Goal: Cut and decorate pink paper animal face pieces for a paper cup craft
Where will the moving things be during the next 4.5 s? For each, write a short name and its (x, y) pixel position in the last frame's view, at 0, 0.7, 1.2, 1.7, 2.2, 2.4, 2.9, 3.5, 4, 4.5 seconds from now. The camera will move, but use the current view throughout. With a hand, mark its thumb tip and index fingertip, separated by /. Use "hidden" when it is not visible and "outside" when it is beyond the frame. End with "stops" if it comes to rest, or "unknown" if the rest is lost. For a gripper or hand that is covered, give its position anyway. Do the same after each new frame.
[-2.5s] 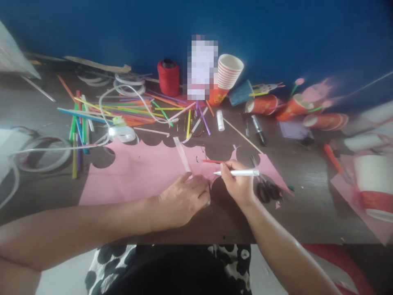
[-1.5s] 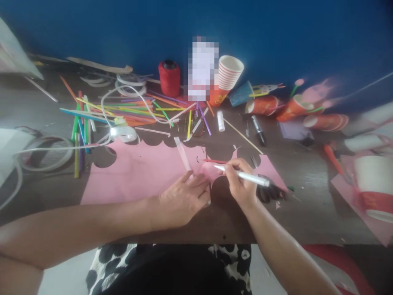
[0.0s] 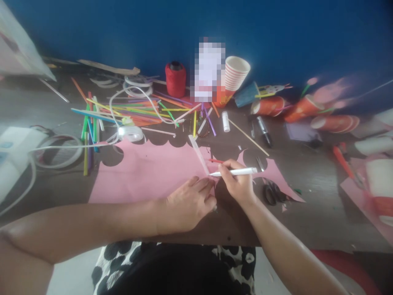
white marker pen: (234, 172) (237, 174) (233, 173) (233, 174) (231, 175) (233, 176) (231, 176) (237, 177) (261, 174) (249, 164)
translucent hot glue stick: (199, 156) (198, 143) stops
left hand: (204, 206)/(212, 197) (204, 206)/(213, 196) (207, 206)/(213, 195) (206, 207)/(212, 196) (206, 207)/(212, 196) (206, 206)/(212, 197) (204, 206)/(212, 197) (206, 206)/(213, 197) (213, 203)/(212, 194) (214, 202)/(211, 195)
right hand: (220, 167)/(220, 173) (223, 168)/(223, 175) (219, 169)/(220, 174) (219, 169)/(220, 173) (217, 170)/(218, 174) (218, 171)/(220, 175) (215, 172)/(216, 175) (220, 171)/(220, 174) (255, 163)/(244, 174) (245, 153)/(237, 162)

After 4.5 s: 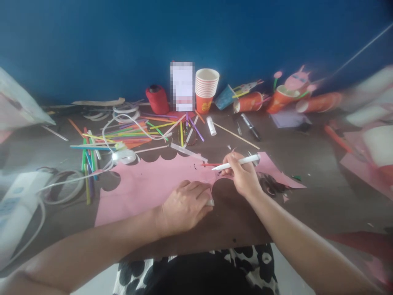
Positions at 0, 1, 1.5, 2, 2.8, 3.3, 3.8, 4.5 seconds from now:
white marker pen: (236, 163) (227, 161) (236, 157) (258, 189) (237, 190) (233, 192) (234, 191) (299, 174)
left hand: (211, 207)/(208, 201) (212, 201)/(214, 189) (213, 202)/(211, 192) (213, 201)/(212, 194) (212, 197)/(217, 184) (216, 201)/(216, 183) (215, 201)/(213, 188) (215, 206)/(214, 188)
right hand: (230, 154)/(226, 164) (220, 157)/(216, 160) (232, 151)/(226, 154) (252, 178)/(240, 189) (227, 182)/(220, 191) (226, 181)/(214, 190) (226, 182)/(216, 189) (276, 172)/(271, 171)

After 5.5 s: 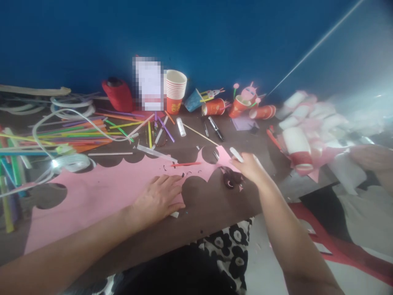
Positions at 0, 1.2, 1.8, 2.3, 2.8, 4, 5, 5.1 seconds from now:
white marker pen: (237, 155) (214, 189) (201, 200) (205, 188) (195, 186) (210, 154) (175, 142) (175, 142)
small scalloped pink paper scrap: (215, 166) (197, 157) stops
left hand: (182, 202)/(182, 190) (177, 217)/(173, 202) (175, 203)/(176, 192) (176, 196)/(177, 190) (177, 199)/(177, 189) (175, 197)/(177, 182) (170, 194)/(175, 190) (170, 194)/(175, 191)
right hand: (230, 160)/(233, 163) (206, 187)/(201, 183) (196, 201)/(186, 191) (201, 183)/(193, 188) (187, 187)/(184, 189) (205, 157)/(203, 154) (232, 183)/(229, 178) (228, 179)/(224, 174)

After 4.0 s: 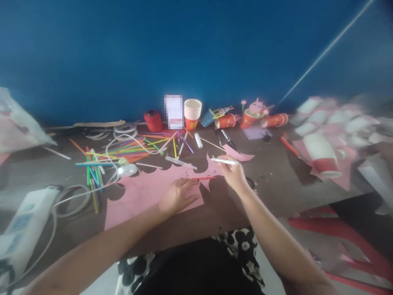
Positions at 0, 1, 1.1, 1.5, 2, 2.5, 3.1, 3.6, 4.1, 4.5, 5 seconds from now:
white marker pen: (225, 161) (195, 153) stops
small scalloped pink paper scrap: (230, 152) (230, 152) (230, 152) (231, 155) (234, 162) (234, 162) (234, 156) stops
left hand: (198, 197)/(199, 185) (194, 194)/(197, 191) (194, 193)/(197, 192) (195, 193)/(197, 193) (193, 195)/(196, 189) (194, 193)/(195, 188) (193, 191)/(197, 186) (193, 192)/(196, 186) (195, 191)/(196, 187) (185, 192)/(188, 182) (179, 188)/(181, 178)
right hand: (220, 164)/(218, 161) (247, 187)/(243, 182) (242, 183)/(239, 179) (228, 168)/(220, 163) (226, 180)/(223, 175) (220, 229)/(220, 227) (254, 162)/(255, 164) (258, 165)/(260, 158) (250, 191)/(246, 188) (245, 193)/(242, 189) (207, 183)/(201, 175)

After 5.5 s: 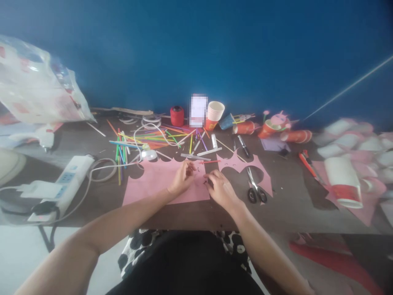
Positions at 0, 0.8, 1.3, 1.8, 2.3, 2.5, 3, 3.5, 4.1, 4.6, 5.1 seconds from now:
white glue stick tube: (214, 141) (214, 141) (214, 141) (213, 142) (217, 144) (195, 165) (184, 175) (181, 181) (181, 187) (186, 190) (193, 190)
tiny pink paper cutout: (206, 181) (205, 182) (200, 177) (193, 170) (183, 161) (177, 157) (171, 154) (173, 153) (173, 156) (174, 159) (174, 151)
left hand: (191, 178)/(193, 168) (198, 185)/(205, 180) (198, 179)/(201, 179) (193, 172)/(194, 172) (185, 162)/(184, 163) (179, 158)/(179, 160) (174, 155)/(171, 159) (177, 156)/(176, 156) (178, 157)/(173, 162) (179, 159)/(173, 164) (175, 151)/(170, 157)
right hand: (208, 182)/(203, 178) (210, 185)/(207, 185) (203, 177)/(205, 177) (216, 149)/(211, 145) (210, 145)/(210, 143) (192, 163)/(195, 161) (179, 175)/(180, 171) (178, 181)/(178, 184) (181, 191)/(178, 181) (182, 191)/(178, 181) (197, 188)/(191, 189)

